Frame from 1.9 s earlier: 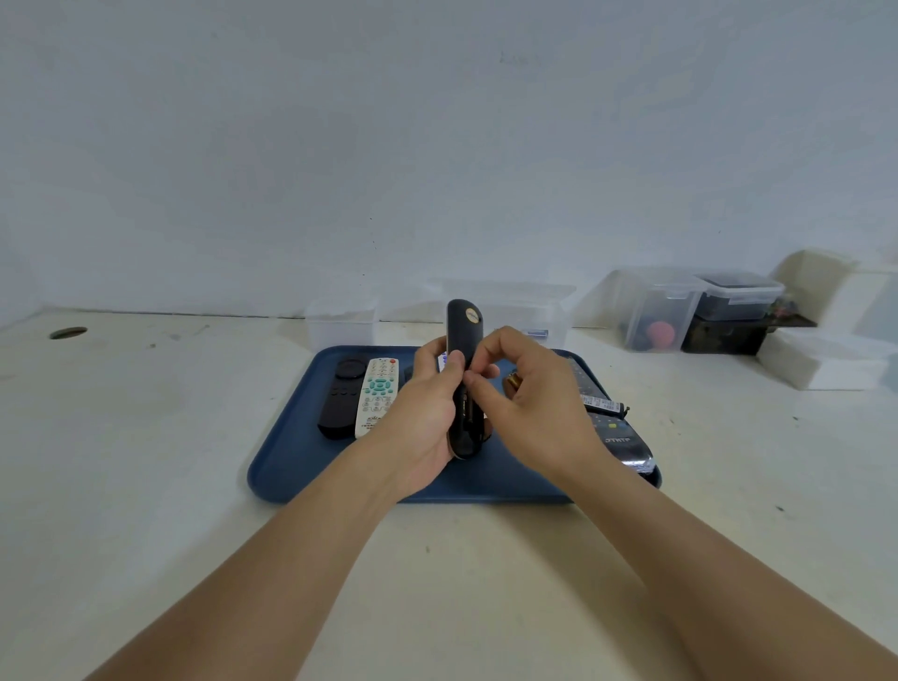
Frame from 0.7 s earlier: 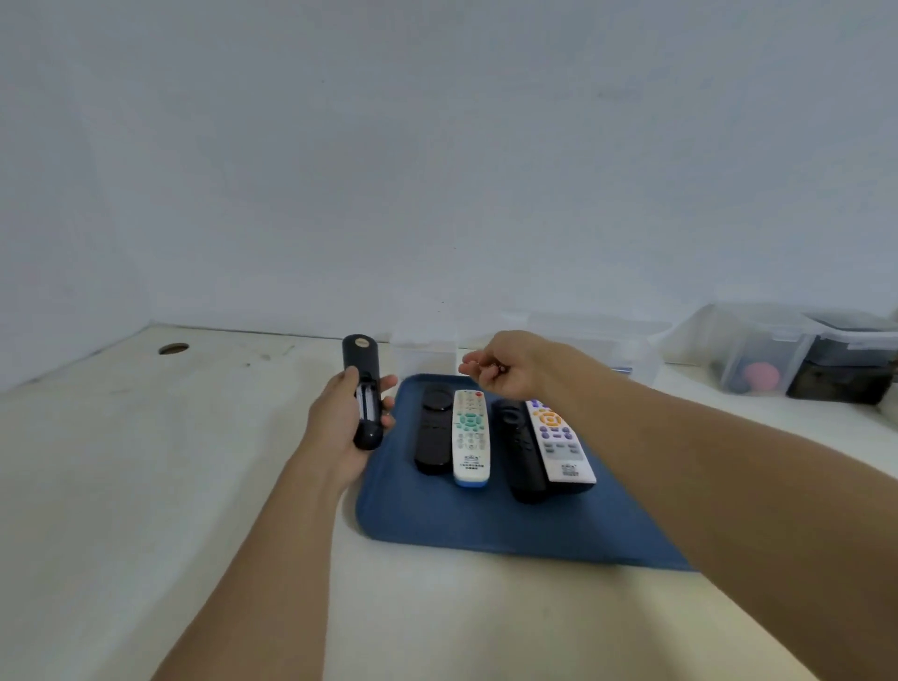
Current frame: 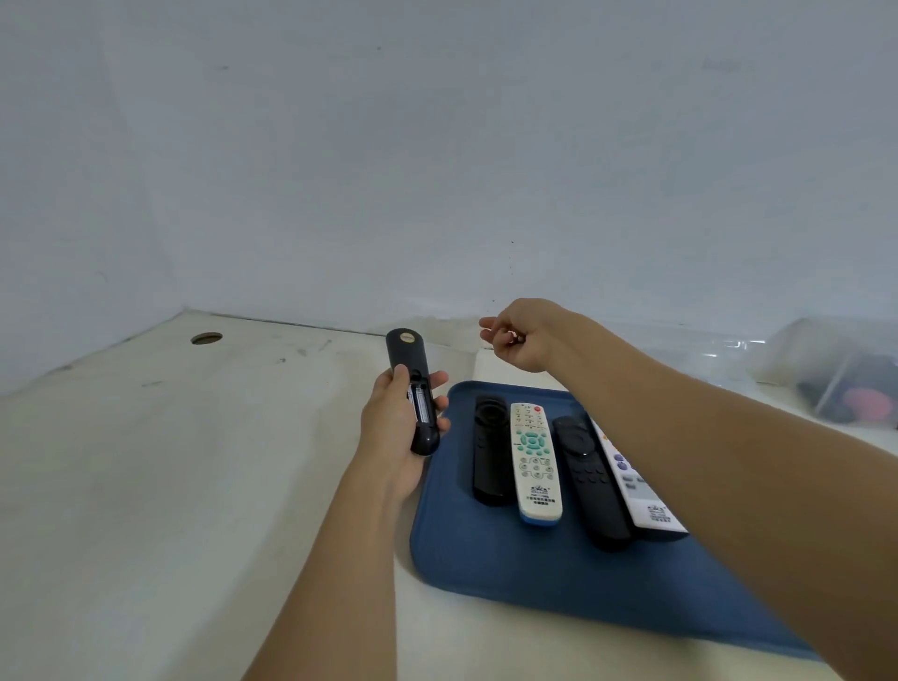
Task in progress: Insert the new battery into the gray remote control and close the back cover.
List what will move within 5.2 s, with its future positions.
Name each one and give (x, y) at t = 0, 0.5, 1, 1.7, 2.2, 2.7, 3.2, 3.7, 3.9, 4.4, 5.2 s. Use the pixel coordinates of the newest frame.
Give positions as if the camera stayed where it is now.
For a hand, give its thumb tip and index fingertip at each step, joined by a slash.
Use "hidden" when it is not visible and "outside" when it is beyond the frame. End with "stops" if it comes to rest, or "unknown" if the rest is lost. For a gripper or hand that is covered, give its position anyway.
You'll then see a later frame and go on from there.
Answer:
gray remote with rounded black back: (414, 390) (404, 392) (401, 393) (521, 399) (546, 404) (546, 402) (543, 403) (546, 404) (546, 404) (542, 399) (634, 438)
pair of black and gold batteries: (515, 337) (480, 309) (425, 333) hidden hidden hidden hidden hidden hidden hidden hidden
purple battery: hidden hidden hidden hidden hidden hidden hidden hidden hidden (617, 343) (673, 431)
purple battery: hidden hidden hidden hidden hidden hidden hidden hidden hidden (622, 336) (690, 420)
left hand: (403, 369)/(421, 364) (391, 372)/(409, 364) (387, 373)/(404, 364) (519, 372)/(541, 370) (546, 379)/(567, 378) (545, 379)/(565, 376) (544, 379)/(564, 375) (545, 380)/(565, 377) (545, 380)/(565, 377) (543, 375)/(562, 368) (689, 463)/(659, 409)
right hand: (501, 342)/(481, 328) (478, 317)/(469, 301) (443, 307)/(457, 308) (686, 360)/(666, 360) (687, 374)/(679, 378) (660, 402)/(680, 385) (655, 395)/(671, 397) (664, 385)/(648, 379) (667, 359)/(640, 368) (625, 349)/(627, 362) (681, 438)/(660, 457)

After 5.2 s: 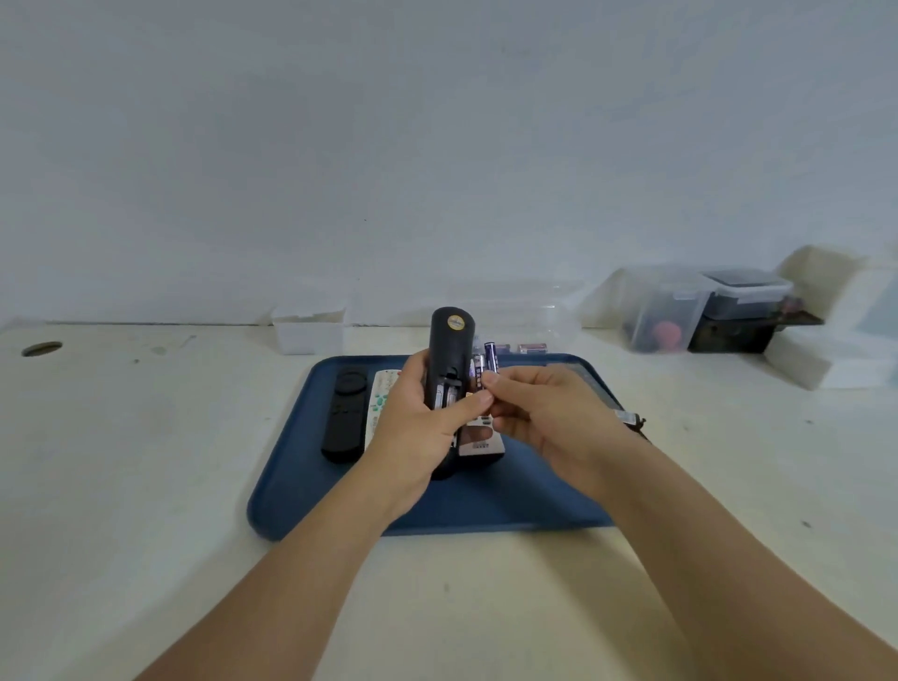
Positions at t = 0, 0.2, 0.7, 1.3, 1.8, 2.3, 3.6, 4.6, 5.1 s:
gray remote with rounded black back: (449, 382) (455, 384) (460, 400) (456, 386) (465, 387) (466, 390) (432, 365) (447, 373) (468, 377)
purple battery: (478, 371) (484, 372) (491, 390) (487, 368) (473, 398) (466, 385) (429, 379) (446, 391) (469, 390)
purple battery: (491, 359) (498, 361) (500, 378) (492, 366) hidden hidden hidden (482, 364) (496, 398)
left hand: (491, 395)/(469, 355) (494, 395)/(477, 360) (484, 397)/(486, 373) (459, 370)/(478, 369) (473, 375)/(490, 367) (461, 373)/(492, 367) (436, 352)/(451, 345) (444, 351)/(474, 355) (513, 442)/(482, 345)
right hand: (485, 375)/(471, 394) (492, 379)/(481, 398) (500, 389)/(499, 413) (496, 380)/(489, 387) (478, 376)/(492, 390) (465, 378)/(454, 351) (492, 376)/(483, 384) (504, 353)/(491, 336) (492, 377)/(489, 367)

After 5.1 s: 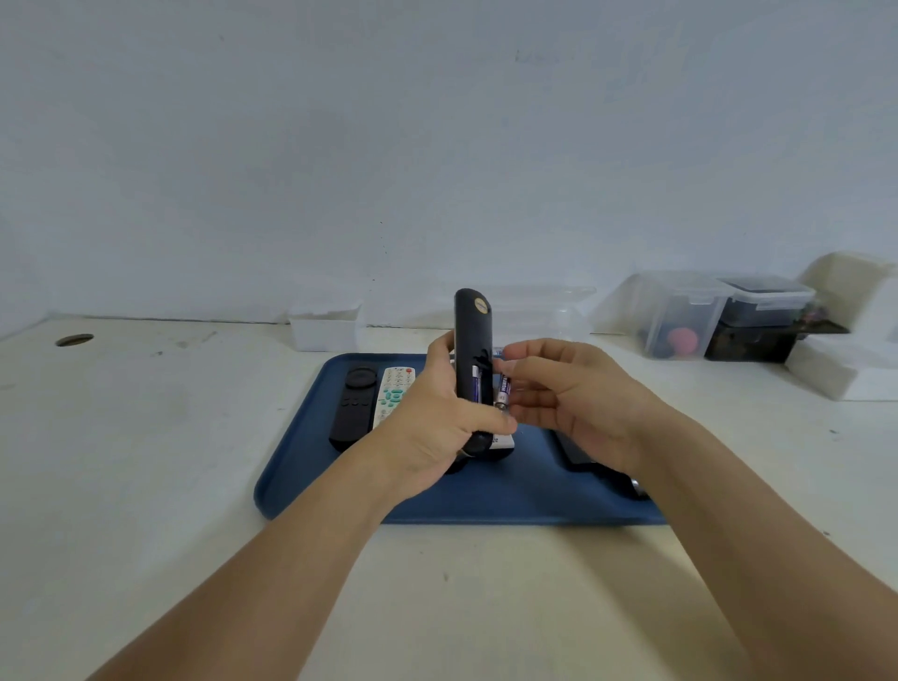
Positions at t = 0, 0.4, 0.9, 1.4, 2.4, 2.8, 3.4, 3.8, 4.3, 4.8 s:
gray remote with rounded black back: (474, 369) (477, 364) (480, 363) (487, 384) (465, 361) (486, 372) (482, 377) (479, 377) (475, 361) (527, 385)
battery cover with white label: hidden hidden hidden (620, 416) (495, 397) (518, 390) (489, 394) (480, 395) hidden hidden
left hand: (518, 434)/(490, 340) (514, 441)/(483, 323) (501, 409)/(504, 339) (499, 409)/(517, 366) (457, 348)/(492, 334) (483, 351)/(512, 345) (471, 355)/(505, 352) (467, 354)/(498, 353) (450, 322)/(494, 319) (507, 417)/(489, 358)
right hand: (498, 369)/(496, 361) (487, 391)/(491, 377) (487, 362)/(486, 383) (603, 404)/(609, 388) (489, 377)/(484, 376) (501, 391)/(505, 366) (485, 394)/(495, 360) (475, 402)/(490, 354) (474, 381)/(468, 377) (539, 384)/(535, 400)

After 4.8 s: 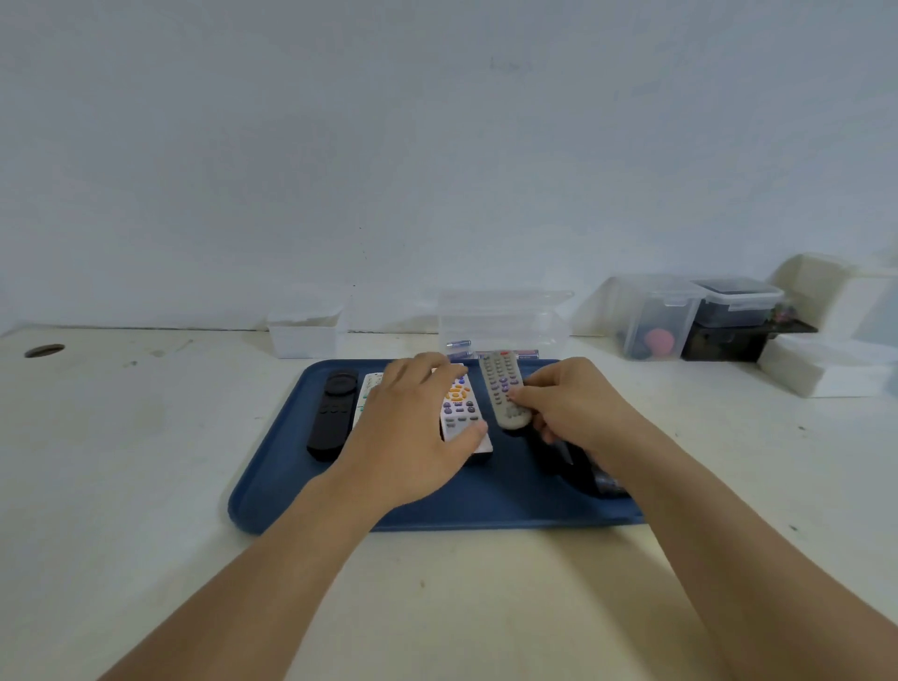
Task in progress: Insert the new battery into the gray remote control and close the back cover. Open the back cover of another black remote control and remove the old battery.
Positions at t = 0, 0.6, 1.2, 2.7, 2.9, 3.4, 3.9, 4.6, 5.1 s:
gray remote with rounded black back: (504, 389) (514, 420) stops
long white remote with black back: (463, 410) (449, 404) (471, 323) (456, 399) (450, 412) (465, 421) (462, 427) (461, 448) (449, 450)
black battery cover: hidden hidden (543, 346) (547, 334) (568, 387) hidden hidden hidden hidden
blue and gold battery: hidden hidden hidden (477, 335) (465, 344) hidden hidden (485, 372) (570, 371)
blue and gold battery: hidden hidden hidden (488, 337) (478, 346) hidden hidden hidden (488, 382)
left hand: (484, 421)/(466, 363) (459, 470)/(425, 436) (484, 357)/(458, 348) (473, 372)/(489, 384) (467, 371)/(486, 394) (491, 368)/(506, 375) (491, 375)/(498, 387) (491, 385)/(481, 406) (465, 370)/(502, 418)
right hand: (516, 388)/(513, 404) (418, 436)/(464, 416) (541, 322)/(524, 348) (541, 314)/(541, 336) (542, 387)/(555, 395) (491, 344)/(506, 327) (495, 343)/(498, 330) (490, 343)/(494, 336) (542, 336)/(527, 349)

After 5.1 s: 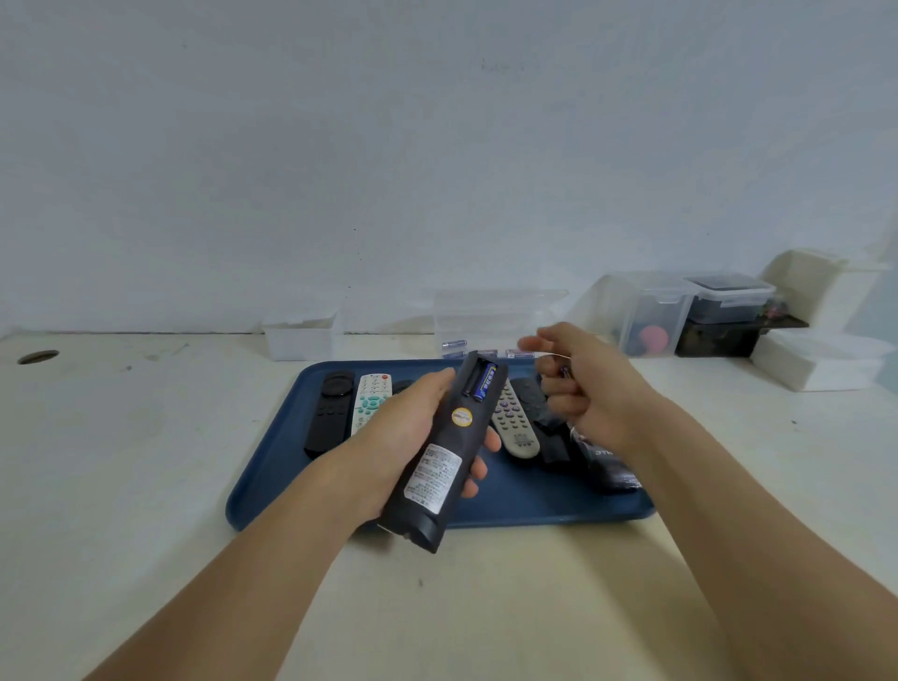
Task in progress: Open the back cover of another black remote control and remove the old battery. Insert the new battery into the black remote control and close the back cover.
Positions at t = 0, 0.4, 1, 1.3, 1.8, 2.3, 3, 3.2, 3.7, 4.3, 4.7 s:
long white remote with black back: (446, 449) (423, 349) (427, 358) (429, 364) (417, 371) (366, 359) (235, 373) (237, 373) (242, 370) (362, 353) (371, 360)
blue and gold battery: (565, 369) (537, 375) (485, 386) (482, 391) (499, 393) (514, 395) (326, 327) (326, 312) (292, 321) hidden hidden
blue and gold battery: (484, 381) (488, 356) hidden hidden hidden (518, 405) (331, 329) (331, 314) (296, 320) hidden hidden
left hand: (461, 370)/(499, 417) (315, 288)/(435, 328) (421, 344)/(455, 351) (425, 350)/(455, 355) (424, 362)/(448, 357) (350, 338)/(384, 348) (204, 358)/(245, 360) (208, 360)/(245, 360) (214, 354)/(249, 356) (342, 327)/(375, 341) (357, 334)/(385, 355)
right hand: (537, 334)/(523, 348) (491, 332)/(501, 364) (430, 393)/(444, 381) (432, 394)/(433, 383) (433, 381)/(423, 378) (484, 364)/(485, 358) (322, 304)/(324, 315) (320, 292)/(319, 294) (292, 245)/(313, 280) (496, 314)/(492, 325) (521, 319)/(533, 335)

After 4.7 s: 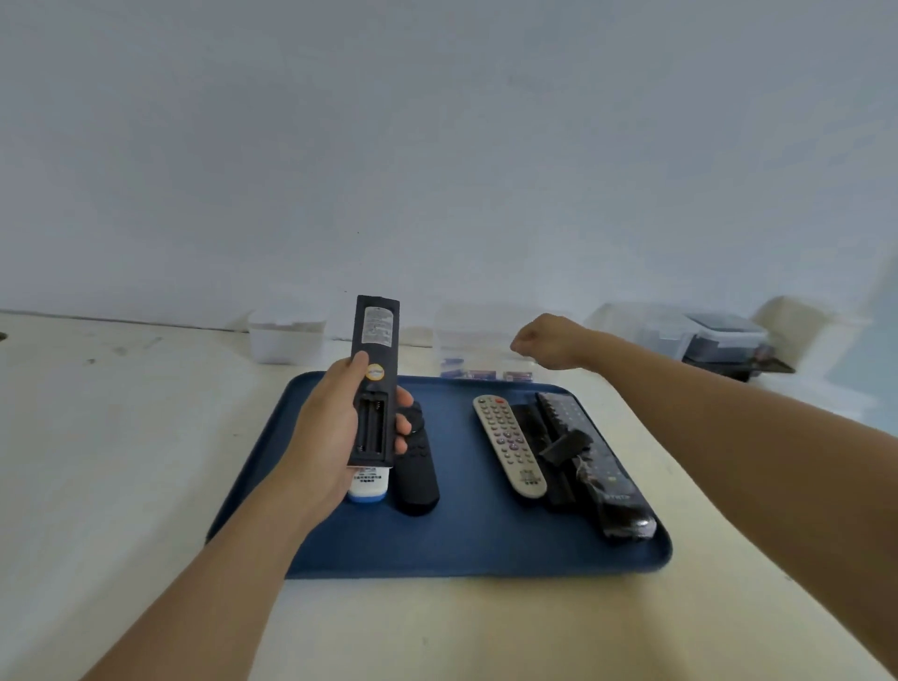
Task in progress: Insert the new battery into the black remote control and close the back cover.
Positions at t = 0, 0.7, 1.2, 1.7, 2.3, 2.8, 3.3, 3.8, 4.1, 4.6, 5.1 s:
long white remote with black back: (375, 381) (373, 382) (375, 385) (377, 386) (372, 386) (373, 388) (373, 385) (374, 383) (374, 382) (421, 400) (443, 403)
pair of red batteries: hidden hidden hidden hidden hidden hidden hidden (467, 337) (469, 322) (475, 403) (499, 410)
left hand: (364, 353)/(389, 374) (365, 354)/(392, 379) (364, 357)/(393, 377) (368, 358)/(394, 376) (371, 358)/(389, 373) (371, 359)/(390, 376) (370, 359)/(390, 372) (372, 358)/(386, 374) (371, 355)/(391, 372) (409, 368)/(452, 395) (443, 381)/(458, 390)
right hand: (524, 343)/(536, 361) (481, 366)/(506, 366) (493, 370)/(501, 363) (480, 375)/(505, 363) (490, 354)/(495, 351) (494, 361)/(493, 354) (467, 373)/(481, 375) (477, 345)/(485, 350) (475, 338)/(474, 337) (472, 415)/(454, 385) (489, 399)/(495, 397)

